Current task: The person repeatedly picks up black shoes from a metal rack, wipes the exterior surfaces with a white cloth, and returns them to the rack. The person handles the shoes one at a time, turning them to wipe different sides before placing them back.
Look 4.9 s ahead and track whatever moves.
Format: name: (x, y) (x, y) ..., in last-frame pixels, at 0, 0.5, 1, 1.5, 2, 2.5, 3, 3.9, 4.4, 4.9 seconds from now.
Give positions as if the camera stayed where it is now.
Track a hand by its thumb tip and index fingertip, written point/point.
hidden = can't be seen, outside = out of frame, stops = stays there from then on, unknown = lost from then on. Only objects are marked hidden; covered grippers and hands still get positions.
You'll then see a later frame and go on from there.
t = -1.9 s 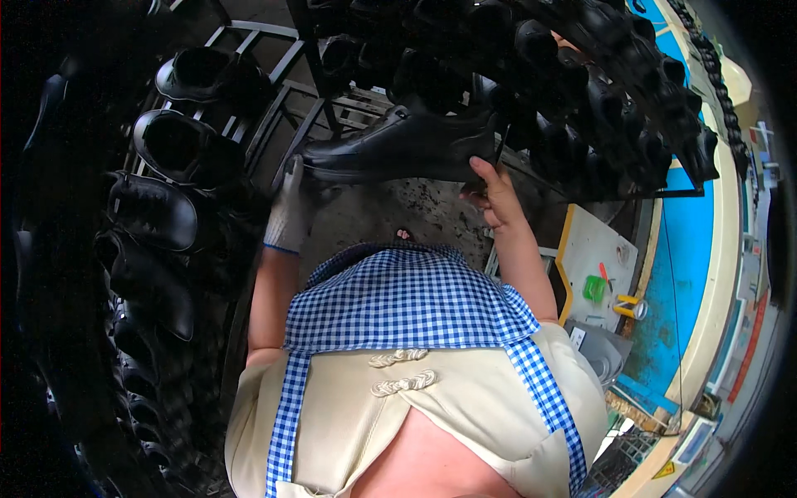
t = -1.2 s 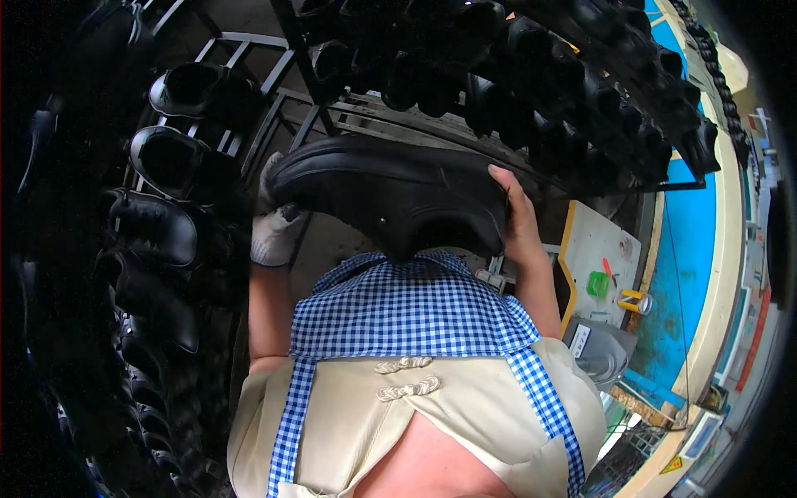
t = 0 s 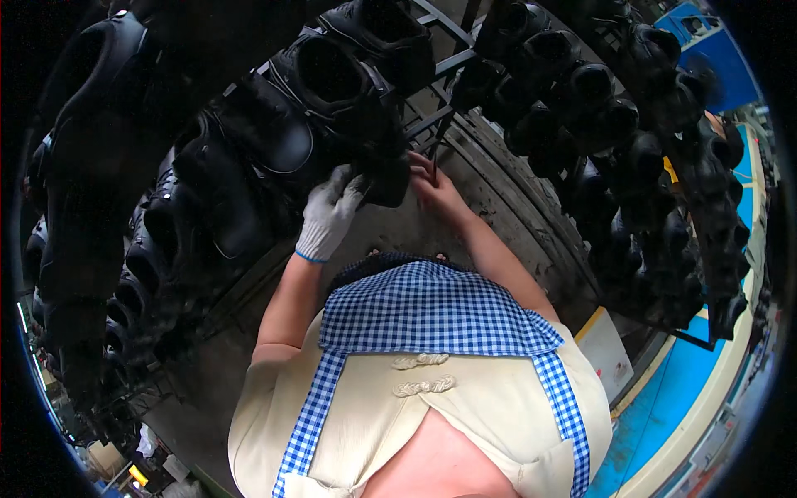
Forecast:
black shoe: (418, 149) (386, 114) stops
black shoe: (374, 168) (494, 194) (545, 199) (526, 224) (527, 236) (505, 221) (441, 223) (388, 177) (358, 153) (358, 153)
black shoe: hidden hidden hidden hidden hidden hidden hidden (331, 197) (430, 217) (486, 208)
small knife: (435, 168) (555, 197) (610, 232) (608, 249) (611, 264) (551, 247) (502, 235) (497, 227) (492, 221) (534, 237)
left hand: (362, 184)/(358, 173) (421, 172)/(427, 155) (446, 178)/(458, 184) (454, 208)/(455, 149) (441, 196)/(449, 154) (465, 221)/(457, 151) (396, 201)/(379, 168) (324, 217)/(323, 207) (408, 221)/(413, 202) (490, 247)/(499, 238)
right hand: (410, 189)/(417, 152) (505, 204)/(532, 170) (603, 227)/(580, 216) (605, 259)/(587, 233) (602, 280)/(589, 252) (565, 254)/(558, 239) (498, 235)/(477, 230) (384, 228)/(381, 204) (463, 244)/(468, 204) (517, 239)/(518, 217)

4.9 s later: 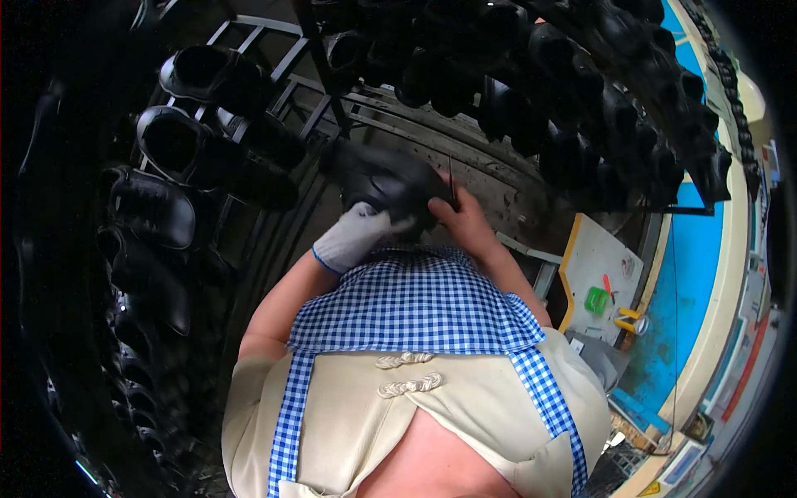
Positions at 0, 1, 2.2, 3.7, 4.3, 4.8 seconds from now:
black shoe: (386, 181) (382, 142) (406, 171) (399, 182) (350, 200) (264, 234)
small knife: (452, 184) (438, 152) (500, 172) hidden hidden hidden
left hand: (403, 218)/(413, 203) (389, 207)/(400, 165) (420, 234)/(424, 198) (348, 169)/(318, 131) (276, 204)/(260, 195) (253, 276)/(235, 270)
right hand: (431, 196)/(429, 171) (449, 196)/(445, 157) (463, 179)/(470, 160) (465, 196)/(428, 209) (429, 188)/(395, 216) (311, 216)/(298, 218)

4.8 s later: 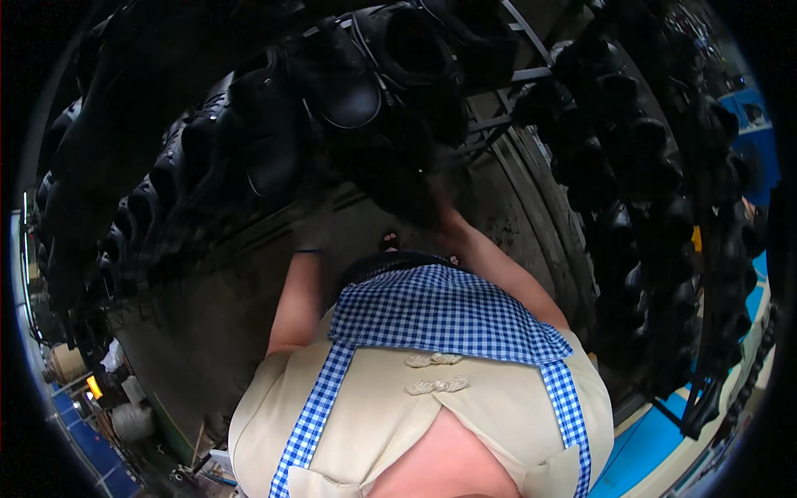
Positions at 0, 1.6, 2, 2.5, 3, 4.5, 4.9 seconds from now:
black shoe: (392, 177) hidden (379, 145) (379, 145) (379, 145) hidden hidden
black shoe: hidden (518, 209) (531, 213) (506, 230) (489, 224) hidden hidden
small knife: hidden (583, 231) (604, 263) (559, 268) hidden hidden hidden
left hand: (333, 197)/(321, 178) (449, 182)/(461, 157) (465, 182)/(469, 177) (488, 222)/(492, 169) (452, 196)/(454, 156) (310, 170)/(301, 162) (286, 205)/(272, 199)
right hand: (433, 195)/(415, 186) (530, 234)/(560, 207) (575, 254)/(580, 243) (556, 265)/(539, 248) (555, 263)/(537, 252) (395, 216)/(390, 219) (410, 216)/(405, 213)

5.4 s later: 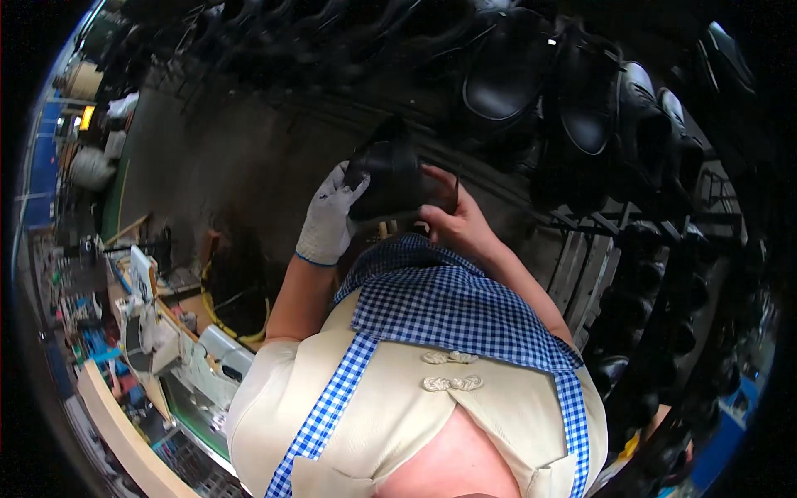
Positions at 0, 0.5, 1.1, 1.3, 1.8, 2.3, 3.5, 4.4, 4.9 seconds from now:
black shoe: (392, 174) (383, 195) (366, 188) (356, 175) (356, 172) (354, 187) (389, 147) (341, 61) (339, 64)
small knife: (457, 193) (454, 177) (450, 156) (427, 161) hidden hidden hidden hidden (444, 172)
left hand: (364, 182)/(369, 168) (380, 215)/(375, 186) (351, 223)/(350, 189) (374, 223)/(355, 184) (265, 214)/(242, 189) (302, 208)/(251, 164) (330, 184)/(337, 178) (364, 91)/(361, 77) (360, 102)/(362, 87)
right hand: (424, 205)/(425, 171) (427, 209)/(417, 184) (419, 174)/(414, 167) (402, 189)/(395, 155) (432, 195)/(413, 161) (444, 175)/(422, 174) (453, 146)/(443, 146) (448, 187)/(443, 190) (420, 183)/(420, 184)

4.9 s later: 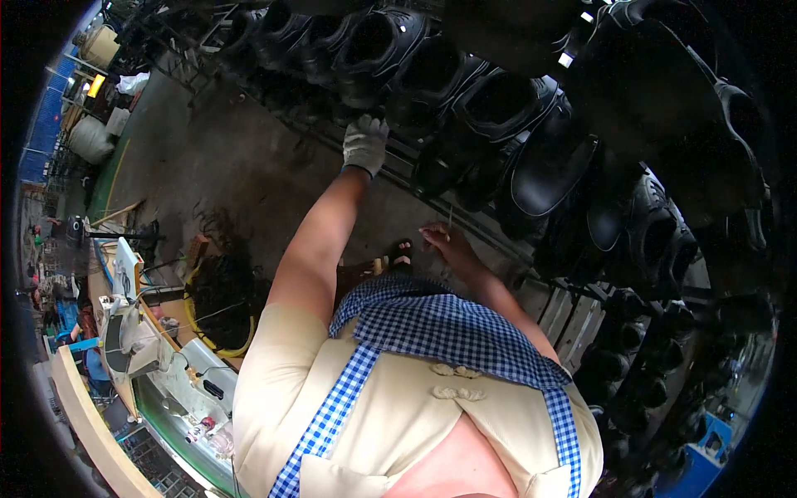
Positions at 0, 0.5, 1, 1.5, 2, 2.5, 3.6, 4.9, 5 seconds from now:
black shoe: hidden (403, 160) (379, 220) (355, 238) (354, 242) (308, 226) (266, 241) (313, 233) (318, 231)
small knife: (450, 222) (446, 221) (441, 219) (450, 224) (462, 229) (396, 228) (317, 224) (353, 247) (360, 257)
left hand: (378, 143)/(382, 129) (380, 161)/(374, 147) (378, 247)/(378, 216) (355, 280)/(379, 254) (352, 278)/(367, 255) (338, 266)/(333, 239) (306, 266)/(284, 235) (336, 272)/(342, 242) (334, 273)/(346, 244)
right hand: (427, 230)/(425, 230) (434, 242)/(435, 229) (407, 235)/(401, 202) (426, 247)/(414, 237) (423, 236)/(420, 221) (420, 250)/(405, 239) (363, 258)/(333, 230) (374, 216)/(368, 202) (369, 208)/(366, 199)

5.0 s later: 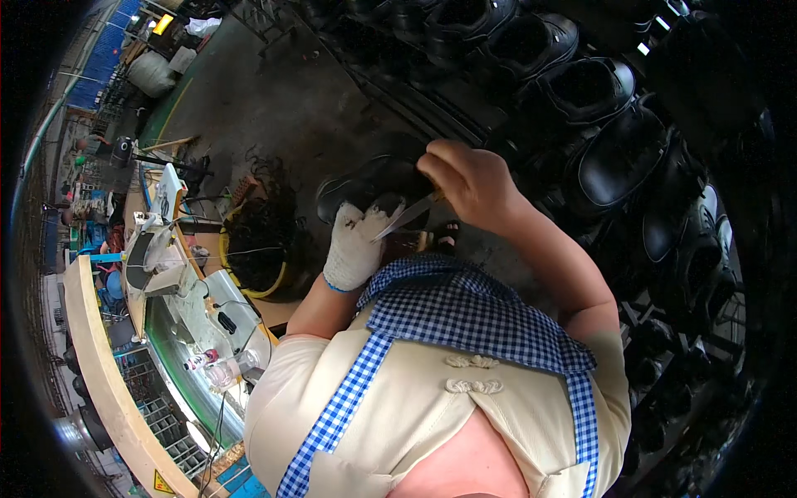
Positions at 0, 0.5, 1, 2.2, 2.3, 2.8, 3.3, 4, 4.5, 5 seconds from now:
black shoe: (374, 182) (364, 188) (377, 190) (345, 183) (343, 181) (359, 193) (360, 191) (348, 185) (351, 177) (316, 193)
small knife: (411, 213) (407, 211) (467, 167) (380, 163) (381, 162) (373, 150) (412, 164) hidden hidden (429, 175)
left hand: (380, 227)/(399, 200) (372, 226)/(388, 203) (356, 228)/(378, 206) (346, 223)/(349, 195) (347, 222)/(348, 195) (353, 231)/(369, 200) (353, 228)/(366, 200) (408, 264)/(409, 245) (261, 182)/(254, 160) (311, 179)/(277, 148)
right hand: (431, 168)/(431, 158) (432, 184)/(420, 172) (431, 172)/(432, 163) (422, 195)/(405, 166) (424, 196)/(403, 169) (433, 176)/(396, 155) (440, 189)/(433, 157) (428, 209)/(412, 161) (433, 208)/(417, 177) (436, 188)/(431, 197)

